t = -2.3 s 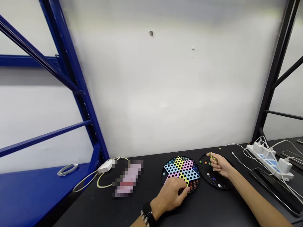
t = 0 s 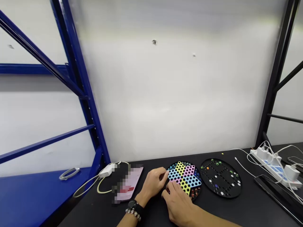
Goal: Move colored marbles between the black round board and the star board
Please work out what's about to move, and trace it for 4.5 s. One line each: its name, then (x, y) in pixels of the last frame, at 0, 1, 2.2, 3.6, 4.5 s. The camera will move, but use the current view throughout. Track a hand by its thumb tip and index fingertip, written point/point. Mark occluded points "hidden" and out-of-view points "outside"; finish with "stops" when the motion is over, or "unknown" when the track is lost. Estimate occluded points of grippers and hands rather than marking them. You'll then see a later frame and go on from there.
right hand: (169, 203)/(164, 198) (210, 159)/(212, 161) (228, 151)/(230, 157) (209, 156)/(210, 162) (236, 174)/(237, 175)

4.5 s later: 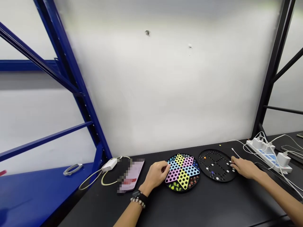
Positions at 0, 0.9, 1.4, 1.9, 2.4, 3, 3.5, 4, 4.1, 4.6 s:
black round board with printed back: (217, 165) (217, 165) (217, 165) (217, 165) (217, 165) (217, 165) (218, 164) (182, 181) (183, 170) (182, 171)
left hand: (170, 164)/(165, 173) (169, 164)/(164, 173) (162, 160)/(159, 170) (159, 160)/(158, 169) (160, 161)/(159, 170) (165, 169)/(167, 169) (166, 165)/(167, 166) (160, 157)/(167, 159) (165, 163)/(168, 159) (170, 169)/(170, 159)
right hand: (232, 163)/(233, 165) (206, 158)/(206, 159) (176, 152)/(177, 156) (162, 169)/(162, 167) (160, 173)/(159, 167) (180, 168)/(177, 161) (215, 176)/(214, 178) (192, 149)/(191, 156) (191, 150)/(190, 155) (185, 166)/(185, 155)

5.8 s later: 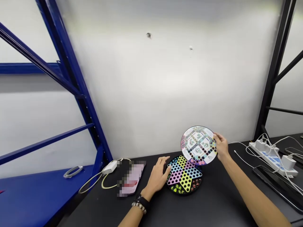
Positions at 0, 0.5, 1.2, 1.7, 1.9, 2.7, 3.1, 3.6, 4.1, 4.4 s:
black round board with printed back: (199, 145) (218, 159) (216, 161) stops
left hand: (170, 166)/(170, 158) (170, 170)/(168, 170) (173, 172)/(168, 169) (172, 172)/(168, 169) (172, 172)/(168, 169) (172, 172)/(168, 170) (172, 172)/(168, 171) (172, 173)/(168, 171) (173, 172)/(168, 168) (170, 171)/(169, 168)
right hand: (213, 135)/(211, 134) (203, 161)/(201, 158) (195, 164)/(196, 163) (195, 163)/(197, 169) (196, 164)/(199, 171) (209, 153)/(212, 159) (196, 164)/(198, 167) (202, 154)/(206, 162) (197, 159)/(201, 164) (193, 164)/(198, 170)

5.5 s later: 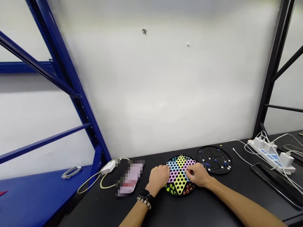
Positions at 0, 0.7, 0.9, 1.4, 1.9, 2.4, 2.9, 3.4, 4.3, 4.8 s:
left hand: (167, 169)/(167, 172) (179, 160)/(178, 166) (188, 168)/(189, 170) (164, 168)/(168, 168) (163, 170)/(164, 170) (161, 174)/(162, 173) (160, 178)/(161, 178) (157, 183)/(161, 182) (179, 164)/(179, 167) (186, 171)/(185, 158)
right hand: (186, 170)/(192, 177) (183, 157)/(180, 170) unknown

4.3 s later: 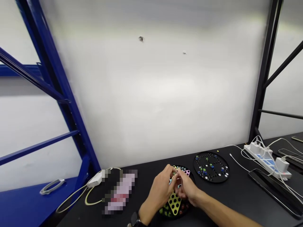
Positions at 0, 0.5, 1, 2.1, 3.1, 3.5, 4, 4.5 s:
left hand: (176, 173)/(176, 176) (183, 180)/(182, 166) (171, 187)/(169, 173) (166, 176)/(164, 174) (163, 173)/(159, 183) (163, 174)/(159, 186) (185, 176)/(185, 186) (188, 191)/(189, 172)
right hand: (179, 165)/(175, 181) (187, 160)/(187, 170) (203, 160)/(206, 158) (191, 186)/(181, 178) (190, 175)/(187, 175) (187, 172)/(188, 177) unknown

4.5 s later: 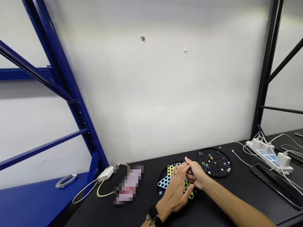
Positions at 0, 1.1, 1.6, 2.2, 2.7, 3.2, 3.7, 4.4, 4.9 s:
colorful star checkers board: (178, 183) (180, 185) (185, 185) stops
left hand: (192, 184)/(192, 167) (178, 180)/(175, 167) (173, 174)/(173, 169) (174, 171)/(171, 181) (184, 170)/(182, 177) (191, 177)/(188, 169) (187, 185)/(184, 171) (185, 181)/(181, 171) (185, 182)/(180, 170)
right hand: (185, 157)/(188, 169) (183, 177)/(185, 169) (189, 168)/(189, 163) (188, 171)/(187, 166) unknown

